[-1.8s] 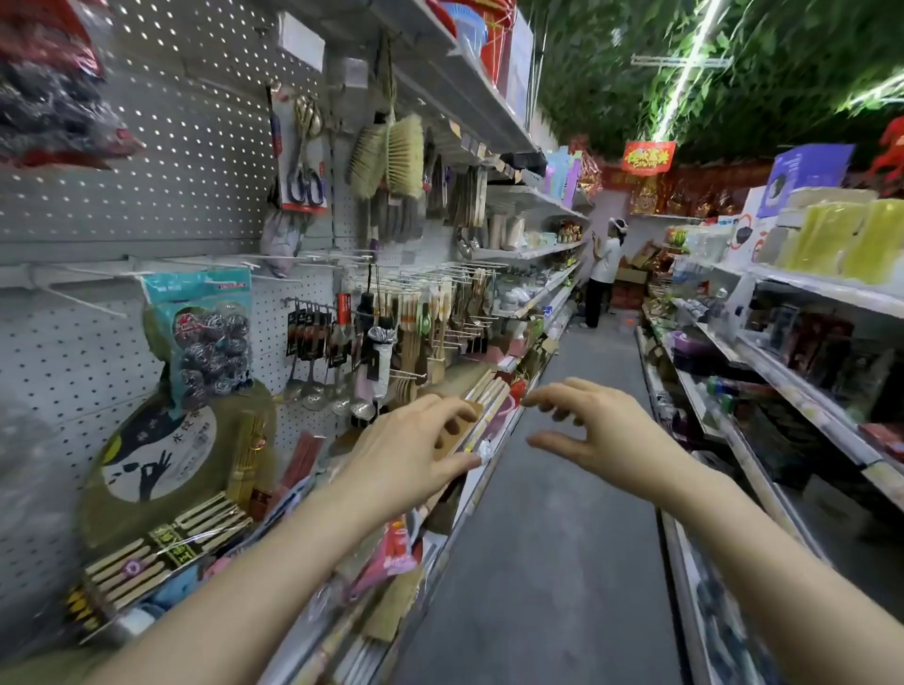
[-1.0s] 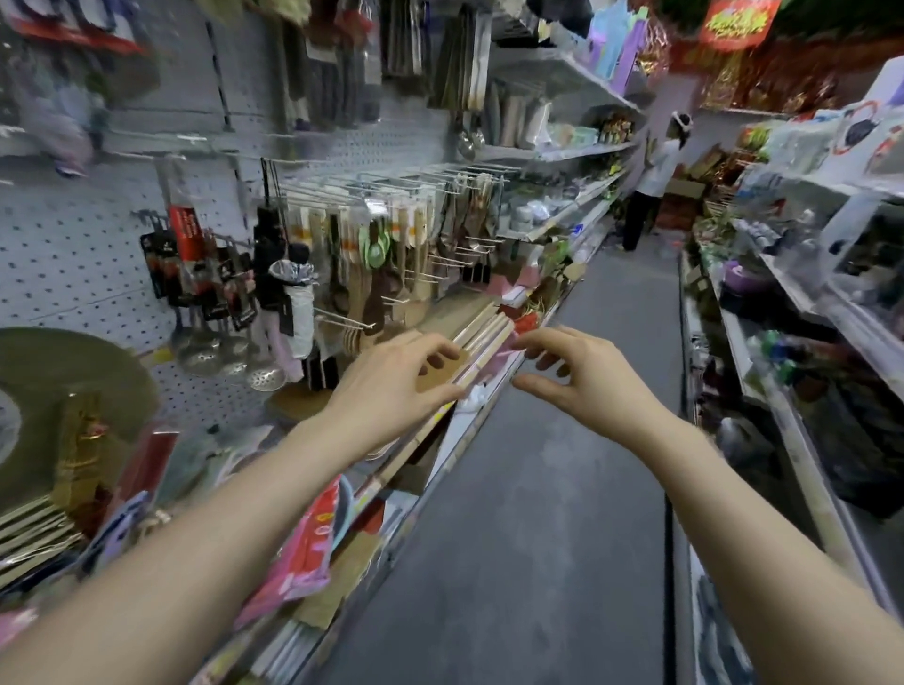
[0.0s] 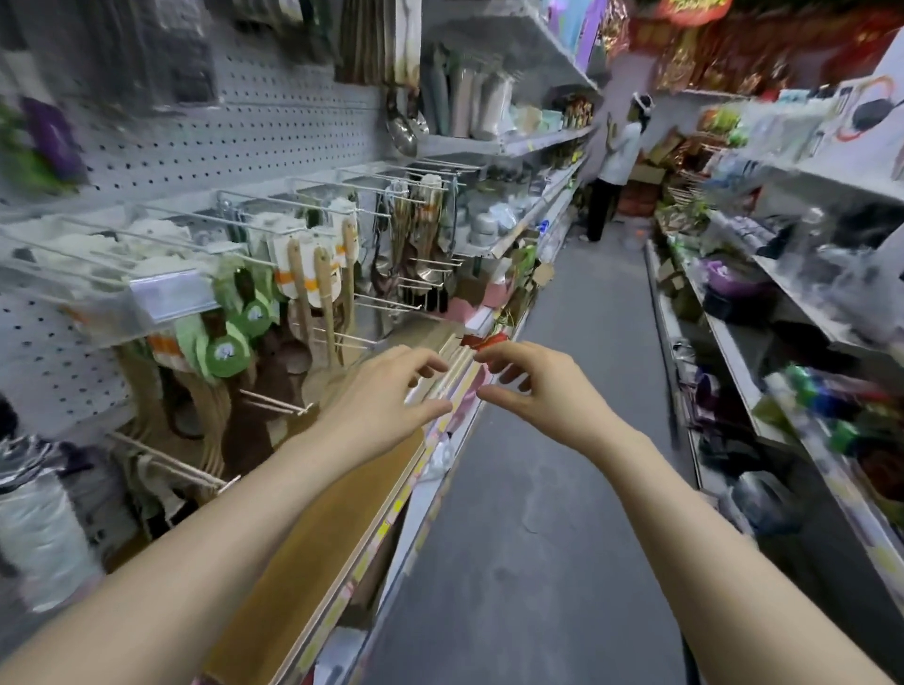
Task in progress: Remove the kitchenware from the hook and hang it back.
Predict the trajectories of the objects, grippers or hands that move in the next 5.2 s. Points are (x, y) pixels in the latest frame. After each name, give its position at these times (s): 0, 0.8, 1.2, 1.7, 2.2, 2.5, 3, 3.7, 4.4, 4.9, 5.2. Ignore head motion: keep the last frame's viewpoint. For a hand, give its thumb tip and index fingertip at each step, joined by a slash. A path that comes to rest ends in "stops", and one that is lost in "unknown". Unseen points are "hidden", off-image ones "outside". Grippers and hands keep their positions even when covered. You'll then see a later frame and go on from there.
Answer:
bunch of blue-handled steel turner, wooden ladle and bamboo spatulas: (436, 233) (436, 233) (436, 233) (436, 233) (437, 233) (435, 238) (432, 243) (449, 242) (463, 251) (479, 271) (483, 281)
left hand: (453, 403)/(451, 370) (545, 266)/(538, 250) (514, 238)/(506, 222) (478, 232)/(456, 217) (468, 222)/(433, 212) (459, 231)/(439, 213) (458, 234)/(435, 218) (475, 229)/(463, 226) (482, 234)/(481, 223) (495, 241)/(486, 244) (492, 257)/(492, 254)
right hand: (476, 391)/(474, 361) (553, 263)/(548, 251) (524, 234)/(517, 224) (486, 220)/(483, 208) (456, 220)/(444, 210) (456, 221)/(433, 215) (453, 229)/(431, 222) (474, 233)/(456, 220) (484, 239)/(465, 232) (490, 247)/(478, 247) (497, 249)/(483, 253)

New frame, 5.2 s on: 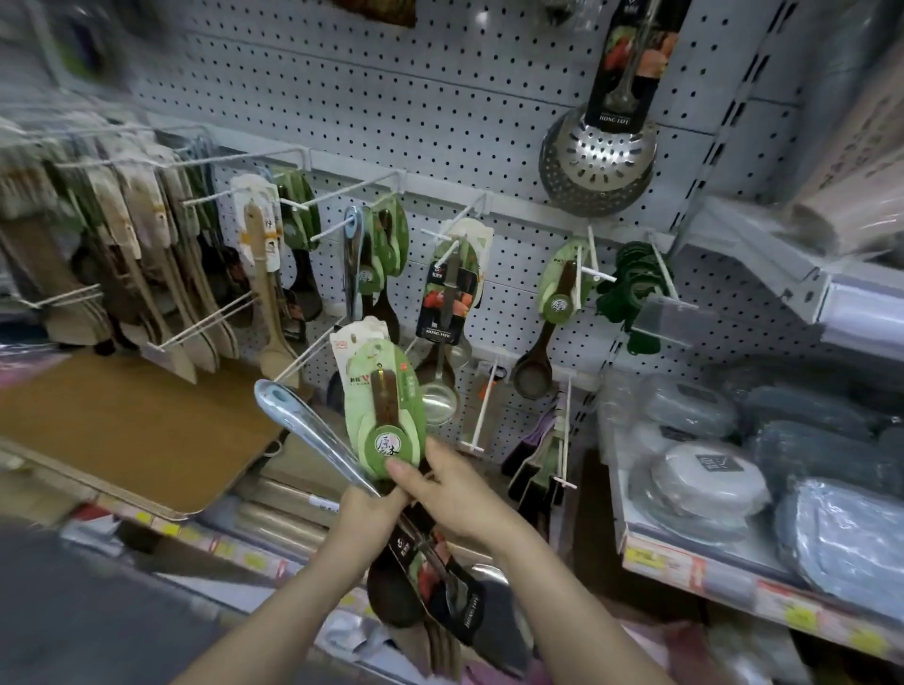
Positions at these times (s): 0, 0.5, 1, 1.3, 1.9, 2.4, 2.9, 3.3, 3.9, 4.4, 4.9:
bunch of blue-handled steel turner, wooden ladle and bamboo spatulas: (398, 497) (366, 433) (360, 397) (362, 395) (360, 399) (363, 399) (370, 398) (356, 406) (324, 442) (262, 457) (29, 485)
bunch of steel ladle and wooden utensils: (449, 318) (449, 318) (446, 324) (439, 326) (443, 330) (435, 329) (441, 333) (436, 347) (427, 392) (377, 417) (142, 400)
left hand: (419, 474)/(415, 467) (374, 415)/(379, 421) (378, 373)/(377, 375) (375, 377)/(380, 377) (377, 371)/(380, 373) (376, 377)/(380, 373) (387, 371)/(387, 371) (369, 380)/(373, 386) (329, 425)/(340, 423) (259, 441)/(275, 455) (39, 450)/(49, 440)
right hand: (386, 457)/(386, 436) (398, 375)/(438, 330) (419, 337)/(440, 316) (410, 339)/(431, 326) (414, 361)/(422, 349) (397, 348)/(426, 344) (421, 361)/(444, 339) (404, 384)/(422, 360) (383, 427)/(401, 401) (329, 450)/(359, 418) (119, 429)/(122, 401)

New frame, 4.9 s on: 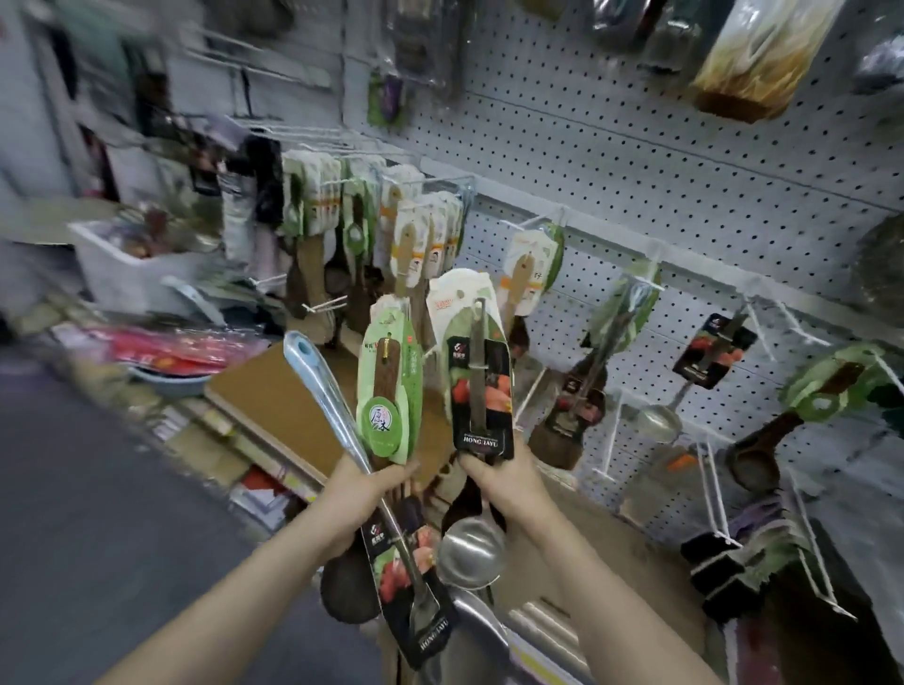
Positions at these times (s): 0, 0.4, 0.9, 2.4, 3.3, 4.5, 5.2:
bunch of blue-handled steel turner, wooden ladle and bamboo spatulas: (384, 491) (184, 447) (37, 357) outside outside (8, 158) (47, 185)
bunch of steel ladle and wooden utensils: (477, 435) (269, 373) (125, 292) outside outside (69, 178) (85, 200)
left hand: (418, 468)/(411, 457) (211, 409)/(208, 392) (47, 326)/(42, 321) outside outside (34, 174)/(39, 165) (72, 197)/(79, 195)
right hand: (459, 459)/(470, 435) (255, 394)/(263, 384) (105, 306)/(102, 294) outside outside (73, 187)/(72, 184) (85, 196)/(107, 208)

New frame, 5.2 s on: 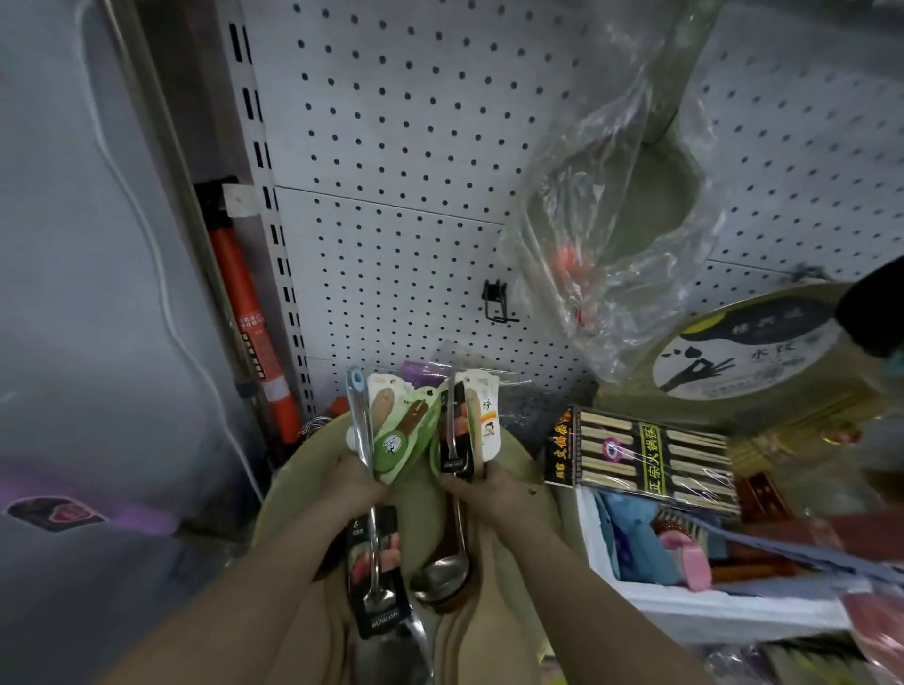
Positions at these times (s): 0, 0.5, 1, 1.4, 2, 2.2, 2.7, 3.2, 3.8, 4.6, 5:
bunch of blue-handled steel turner, wooden ladle and bamboo spatulas: (367, 520) (382, 529) (407, 542) (407, 542) hidden hidden hidden hidden hidden hidden hidden
bunch of steel ladle and wooden utensils: (463, 497) (473, 524) (498, 544) (498, 544) hidden hidden hidden hidden hidden hidden hidden
left hand: (395, 496)/(384, 475) (395, 472)/(393, 423) (493, 475)/(508, 443) (817, 587)/(834, 557) outside outside outside outside outside outside outside
right hand: (440, 481)/(464, 470) (471, 491)/(501, 473) (552, 488)/(565, 466) outside/(897, 585) outside unknown

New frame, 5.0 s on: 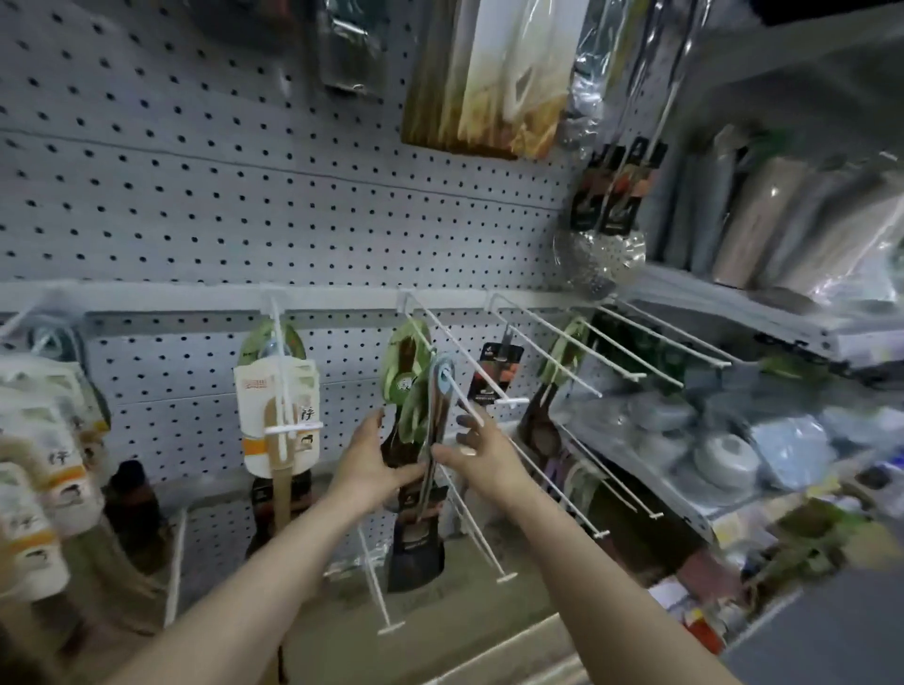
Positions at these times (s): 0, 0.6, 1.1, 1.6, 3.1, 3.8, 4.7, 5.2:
bunch of blue-handled steel turners and dark wooden ladles: (421, 466) (425, 465) (434, 501) (425, 508) (403, 510) (193, 641) (160, 594) (160, 596)
bunch of bamboo spatula and black-carded steel utensils: (280, 459) (280, 459) (280, 459) (280, 459) (280, 459) (280, 459) (284, 479) (262, 489)
left hand: (430, 462)/(388, 405) (462, 463)/(424, 421) (482, 489)/(420, 460) (450, 516)/(436, 480) (446, 507)/(436, 468) (220, 643)/(210, 604) (192, 584)/(201, 566) (200, 583)/(194, 556)
right hand: (428, 448)/(457, 401) (430, 447)/(433, 392) (451, 447)/(452, 416) (457, 472)/(446, 440) (448, 519)/(433, 484) (228, 606)/(206, 571) (264, 496)/(270, 452) (231, 529)/(237, 510)

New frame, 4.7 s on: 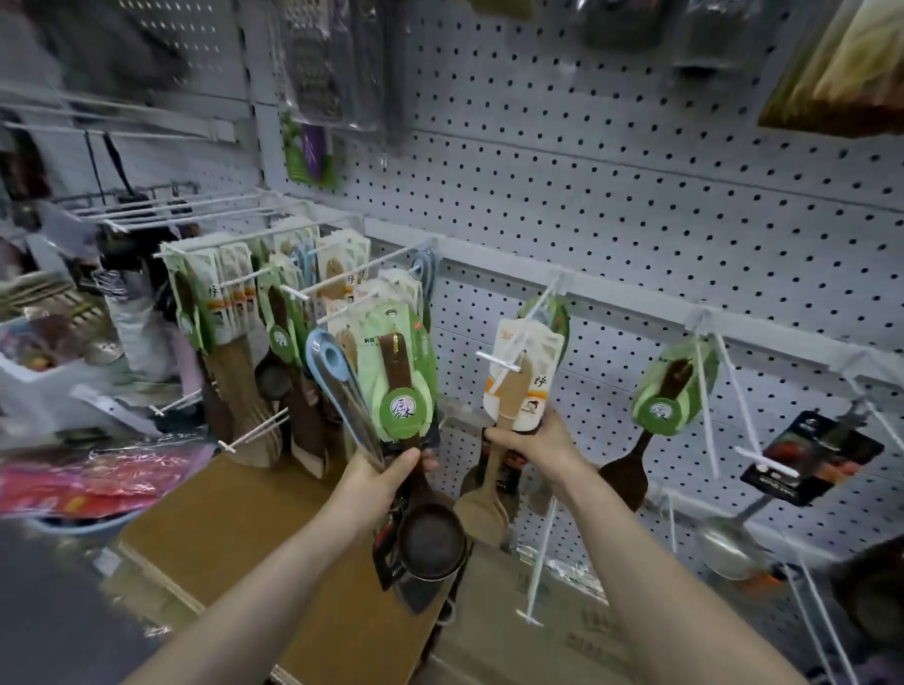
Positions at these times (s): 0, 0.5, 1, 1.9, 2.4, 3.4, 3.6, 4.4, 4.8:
bunch of blue-handled steel turners and dark wooden ladles: (403, 452) (406, 453) (367, 497) outside outside outside outside outside outside
bunch of bamboo spatula and black-carded steel utensils: (506, 431) (486, 426) (472, 483) (251, 498) outside outside outside outside outside
left hand: (414, 453)/(425, 447) (418, 456)/(424, 438) (382, 495)/(395, 485) (17, 609)/(33, 595) outside outside outside outside outside
right hand: (484, 432)/(506, 404) (454, 440)/(464, 430) (437, 485)/(449, 473) (229, 534)/(225, 497) outside outside outside outside outside

